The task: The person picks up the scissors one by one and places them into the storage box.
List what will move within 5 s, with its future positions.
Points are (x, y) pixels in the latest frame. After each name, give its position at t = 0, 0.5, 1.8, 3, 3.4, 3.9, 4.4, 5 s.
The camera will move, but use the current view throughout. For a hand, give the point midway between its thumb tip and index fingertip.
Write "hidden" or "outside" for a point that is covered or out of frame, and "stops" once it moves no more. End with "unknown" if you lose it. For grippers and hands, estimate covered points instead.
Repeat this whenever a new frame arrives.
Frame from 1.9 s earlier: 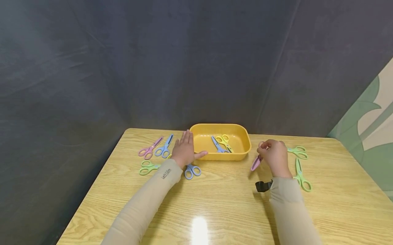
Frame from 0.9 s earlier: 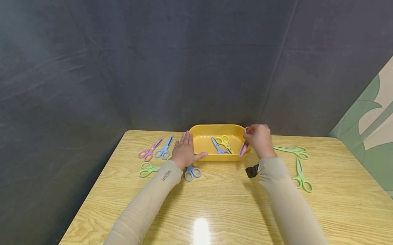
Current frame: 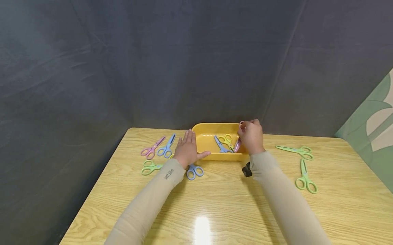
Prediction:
pink scissors: (239, 139) (237, 146) hidden hidden hidden hidden (234, 145) (236, 144)
right hand: (246, 129) (242, 134) (241, 144) (239, 145) (239, 145) (239, 144) (240, 133) (242, 133)

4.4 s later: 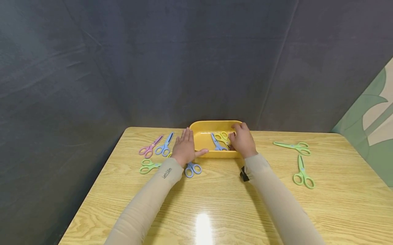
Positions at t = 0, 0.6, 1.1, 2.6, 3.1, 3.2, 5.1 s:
right hand: (237, 130) (239, 130) (245, 132) (277, 141) (291, 147) (291, 147) unknown

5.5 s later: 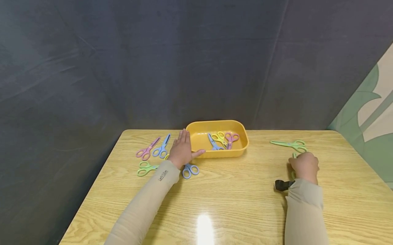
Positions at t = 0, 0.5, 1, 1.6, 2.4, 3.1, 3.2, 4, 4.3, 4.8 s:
green scissors: (295, 171) (293, 168) (293, 166) (293, 163) (289, 157) (282, 145) (280, 143) (277, 131) (273, 129) (257, 131)
right hand: (298, 163) (299, 161) (302, 155) (306, 149) (302, 142) (299, 137) (299, 136) (297, 128) (293, 126) (276, 127)

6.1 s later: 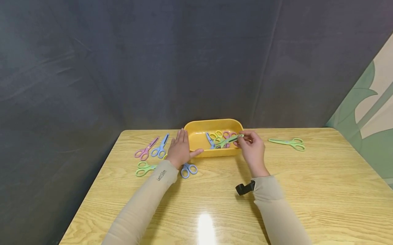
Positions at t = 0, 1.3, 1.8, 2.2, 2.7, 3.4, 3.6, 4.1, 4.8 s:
green scissors: (228, 140) (220, 144) (220, 144) (219, 145) stops
right hand: (244, 135) (238, 139) (240, 141) (240, 141) (240, 141) (241, 141) (245, 140) (258, 138) (280, 141)

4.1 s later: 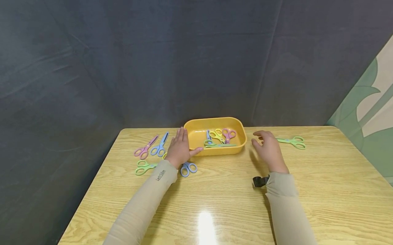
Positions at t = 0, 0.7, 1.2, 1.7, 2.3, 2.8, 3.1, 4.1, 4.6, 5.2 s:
green scissors: (289, 141) (289, 141) (289, 141) (289, 142) (286, 145) (286, 145) (285, 146) (281, 142) (276, 135) (266, 128)
right hand: (258, 137) (281, 140) (294, 145) (297, 148) (297, 152) (295, 152) (294, 152) (291, 148) (288, 140) (278, 135)

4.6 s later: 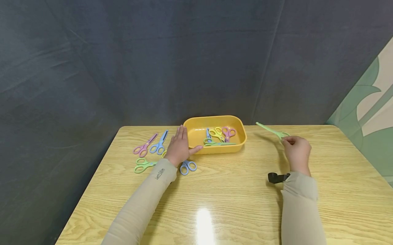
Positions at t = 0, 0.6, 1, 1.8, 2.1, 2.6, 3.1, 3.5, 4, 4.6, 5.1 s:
green scissors: (277, 133) (267, 127) (260, 125) (245, 125) (237, 126) (230, 129) (225, 133) (225, 134) (223, 135) stops
right hand: (288, 139) (278, 134) (272, 132) (258, 132) (249, 133) (242, 136) (237, 139) stops

